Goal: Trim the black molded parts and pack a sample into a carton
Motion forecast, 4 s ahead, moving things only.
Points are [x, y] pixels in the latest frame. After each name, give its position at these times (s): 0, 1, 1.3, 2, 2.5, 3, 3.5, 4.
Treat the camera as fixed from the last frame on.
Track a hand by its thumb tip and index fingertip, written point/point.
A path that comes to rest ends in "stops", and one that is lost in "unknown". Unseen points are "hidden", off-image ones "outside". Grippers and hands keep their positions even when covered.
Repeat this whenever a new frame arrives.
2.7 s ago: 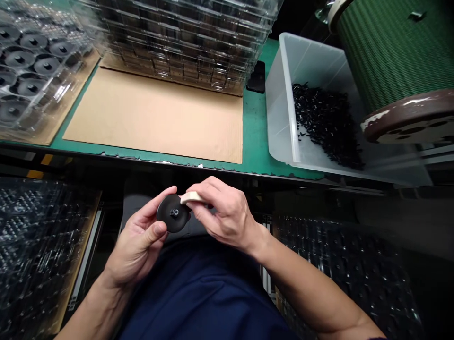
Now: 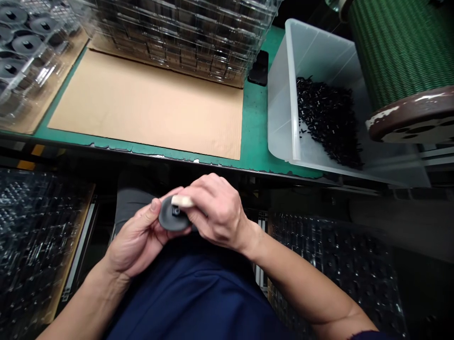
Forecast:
black round molded disc: [174, 214] [174, 206] [177, 234] [167, 196] [175, 209] [179, 231] [169, 200] [169, 206]
small cream wiping pad: [183, 201] [191, 196] [174, 222] [190, 199] [193, 193] [178, 223] [190, 201] [223, 139]
left hand: [166, 200]/[177, 198] [165, 198]/[171, 186] [174, 206]/[185, 220] [167, 204]/[157, 177] [165, 201]/[174, 188] [174, 205]/[185, 207] [171, 212]/[157, 182] [153, 206]/[165, 181]
right hand: [183, 208]/[179, 209] [186, 202]/[188, 207] [179, 219]/[171, 219] [186, 200]/[189, 208] [189, 198]/[191, 204] [184, 216]/[177, 216] [184, 202]/[186, 208] [233, 149]/[225, 137]

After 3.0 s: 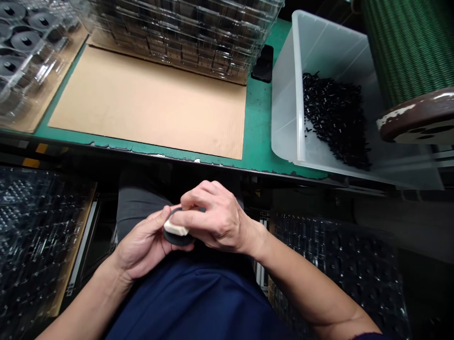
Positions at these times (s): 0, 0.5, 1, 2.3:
black round molded disc: [178, 232] [168, 201] [168, 208] [190, 209]
small cream wiping pad: [176, 228] [189, 205] [224, 138] [238, 141]
left hand: [174, 207]/[184, 208] [170, 214]/[157, 183] [152, 207]/[165, 182] [172, 203]/[174, 193]
right hand: [183, 218]/[176, 218] [183, 204]/[185, 209] [235, 148]/[226, 136] [208, 220]/[198, 212]

